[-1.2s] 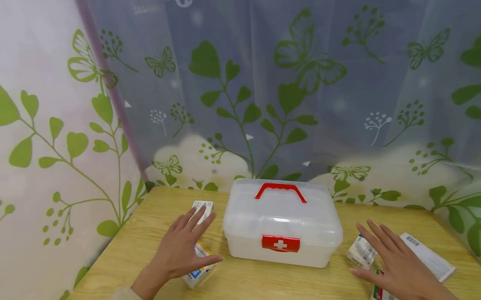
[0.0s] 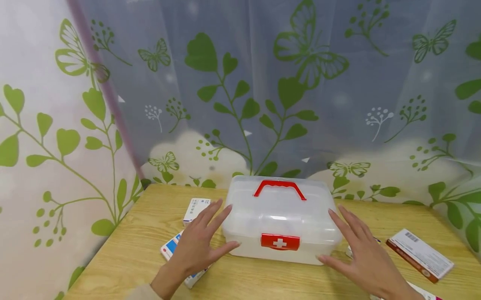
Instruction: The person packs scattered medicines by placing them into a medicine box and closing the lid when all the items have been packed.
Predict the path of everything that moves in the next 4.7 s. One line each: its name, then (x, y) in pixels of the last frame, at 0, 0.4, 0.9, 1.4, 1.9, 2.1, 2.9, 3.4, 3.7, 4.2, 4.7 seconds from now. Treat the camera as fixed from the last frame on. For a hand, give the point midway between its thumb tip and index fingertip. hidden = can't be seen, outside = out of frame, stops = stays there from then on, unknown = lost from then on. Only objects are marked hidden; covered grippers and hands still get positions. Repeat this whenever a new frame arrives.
white first-aid box with clear lid: (281, 222) (281, 221) (281, 220) (281, 221) (281, 220) (281, 219) (281, 223) (285, 228) stops
left hand: (235, 221) (237, 218) (237, 215) (237, 215) (237, 212) (236, 209) (232, 205) (232, 193) (232, 185) (229, 168) (227, 159)
right hand: (320, 229) (318, 226) (320, 219) (322, 218) (324, 215) (325, 212) (326, 209) (337, 199) (341, 187) (344, 172) (342, 160)

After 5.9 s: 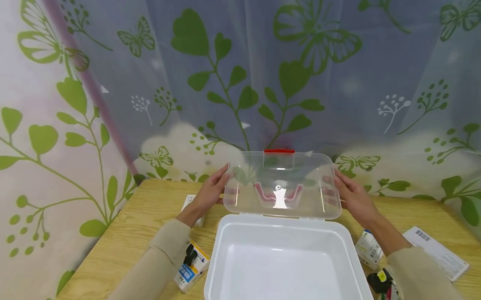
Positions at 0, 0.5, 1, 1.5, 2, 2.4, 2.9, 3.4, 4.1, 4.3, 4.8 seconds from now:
left hand: (230, 167) (231, 174) (232, 179) (233, 184) (235, 189) (233, 191) (234, 191) (233, 191) (221, 193) (220, 198) (218, 220)
right hand: (329, 174) (325, 180) (322, 189) (320, 193) (323, 193) stops

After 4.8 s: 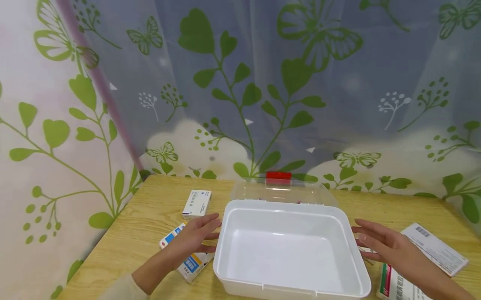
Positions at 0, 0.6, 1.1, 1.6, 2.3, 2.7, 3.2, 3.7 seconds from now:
left hand: (222, 213) (226, 220) stops
right hand: (352, 221) (346, 232) (346, 231) (347, 231) (347, 232) (347, 232) (362, 228) (393, 256)

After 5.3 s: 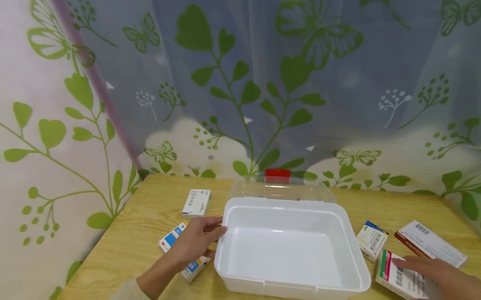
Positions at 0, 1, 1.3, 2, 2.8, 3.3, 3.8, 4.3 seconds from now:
white medicine carton with green and pink stripes: hidden (356, 223) (317, 216) (279, 232) (269, 252) (253, 251) (248, 251) (245, 252)

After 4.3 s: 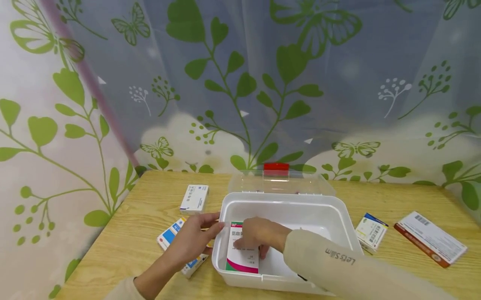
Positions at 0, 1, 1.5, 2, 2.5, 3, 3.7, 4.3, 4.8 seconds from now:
white medicine carton with red-orange side: (431, 238) (431, 238) (431, 238) (430, 233) (428, 236) (427, 237) (428, 229) (388, 208) (309, 224)
right hand: (242, 238) (315, 190) (387, 198) (405, 222) (405, 225) (407, 224) (406, 214) (364, 190) (291, 205)

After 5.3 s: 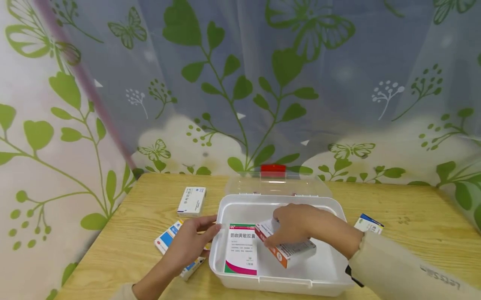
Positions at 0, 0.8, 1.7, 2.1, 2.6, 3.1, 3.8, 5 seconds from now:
white medicine carton with red-orange side: (286, 242) (279, 244) (273, 250) stops
right hand: (270, 230) (266, 233) (264, 234) (268, 219) (340, 191) (358, 224) (351, 233) (348, 216)

